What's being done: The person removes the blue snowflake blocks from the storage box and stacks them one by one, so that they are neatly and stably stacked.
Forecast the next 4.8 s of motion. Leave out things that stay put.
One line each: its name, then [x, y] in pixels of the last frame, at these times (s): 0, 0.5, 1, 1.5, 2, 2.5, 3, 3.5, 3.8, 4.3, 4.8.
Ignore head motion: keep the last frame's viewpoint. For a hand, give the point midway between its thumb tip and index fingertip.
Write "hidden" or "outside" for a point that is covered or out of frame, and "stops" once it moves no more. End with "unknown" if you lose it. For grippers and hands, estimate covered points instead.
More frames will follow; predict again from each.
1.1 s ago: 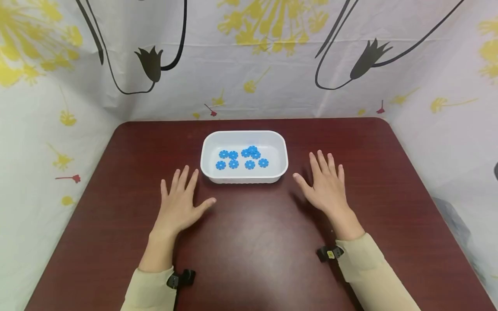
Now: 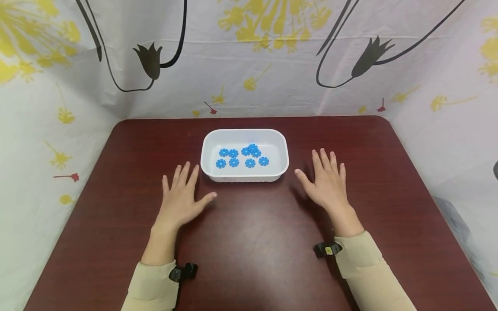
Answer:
right hand: [310, 160] [307, 161] [298, 157] [282, 154] [267, 150] [260, 148] [256, 146] [255, 149] [256, 151] stops

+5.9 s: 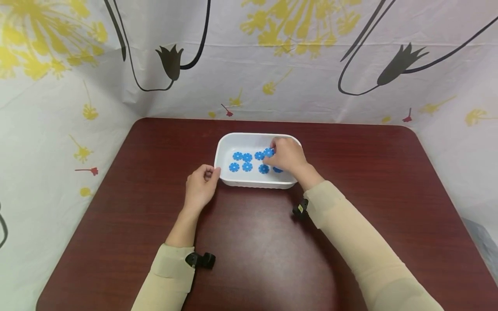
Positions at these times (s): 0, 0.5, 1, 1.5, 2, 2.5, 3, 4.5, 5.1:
blue snowflake block: [268, 152] [271, 151] [274, 150] [280, 150] [288, 148] [295, 146] [305, 144] [312, 162] [312, 162]
right hand: [273, 155] [275, 153] [277, 153] [284, 152] [292, 150] [301, 148] [310, 146] [317, 163] [317, 162]

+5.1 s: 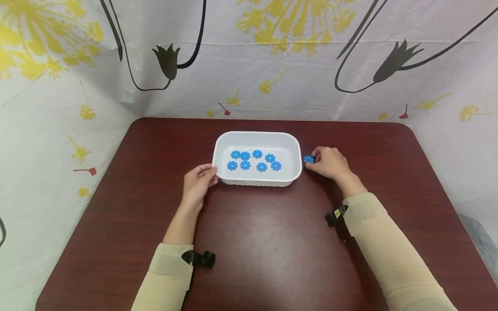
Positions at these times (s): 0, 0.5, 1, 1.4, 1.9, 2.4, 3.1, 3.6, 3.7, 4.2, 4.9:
right hand: [315, 160] [313, 147] [302, 142] [296, 141] [283, 151] [277, 163] [278, 168] [277, 170] [277, 170] [276, 171] [274, 164]

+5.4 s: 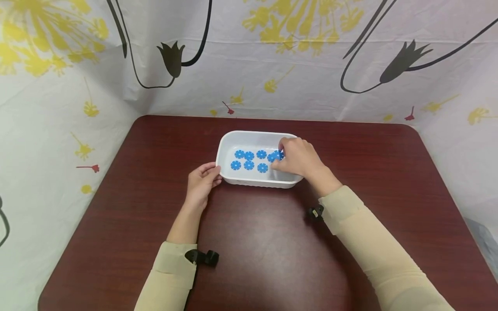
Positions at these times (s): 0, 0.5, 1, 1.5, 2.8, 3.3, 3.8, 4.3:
blue snowflake block: [279, 155] [286, 151] [297, 149] [308, 148] [313, 159] stops
right hand: [283, 157] [292, 153] [302, 151] [314, 149] [318, 160] [319, 160] [319, 152] [302, 141]

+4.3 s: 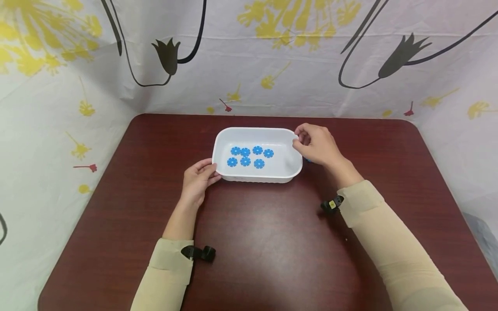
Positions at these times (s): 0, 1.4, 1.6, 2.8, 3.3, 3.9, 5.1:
blue snowflake block: [259, 163] [259, 163] [259, 163] [258, 163] [260, 160] [265, 155] [291, 143]
right hand: [300, 138] [269, 159] [267, 161] [266, 167] [268, 165] [271, 157] [297, 145]

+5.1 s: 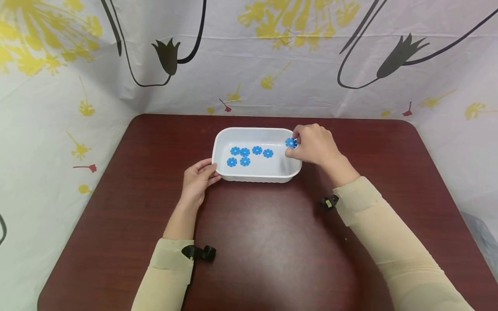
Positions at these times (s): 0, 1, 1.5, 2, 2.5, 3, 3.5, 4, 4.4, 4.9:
blue snowflake block: [291, 143] [313, 148] [312, 153] stops
right hand: [297, 144] [319, 149] [317, 155] [315, 157] [316, 153] [309, 134] [289, 137] [274, 148] [273, 152] [274, 156]

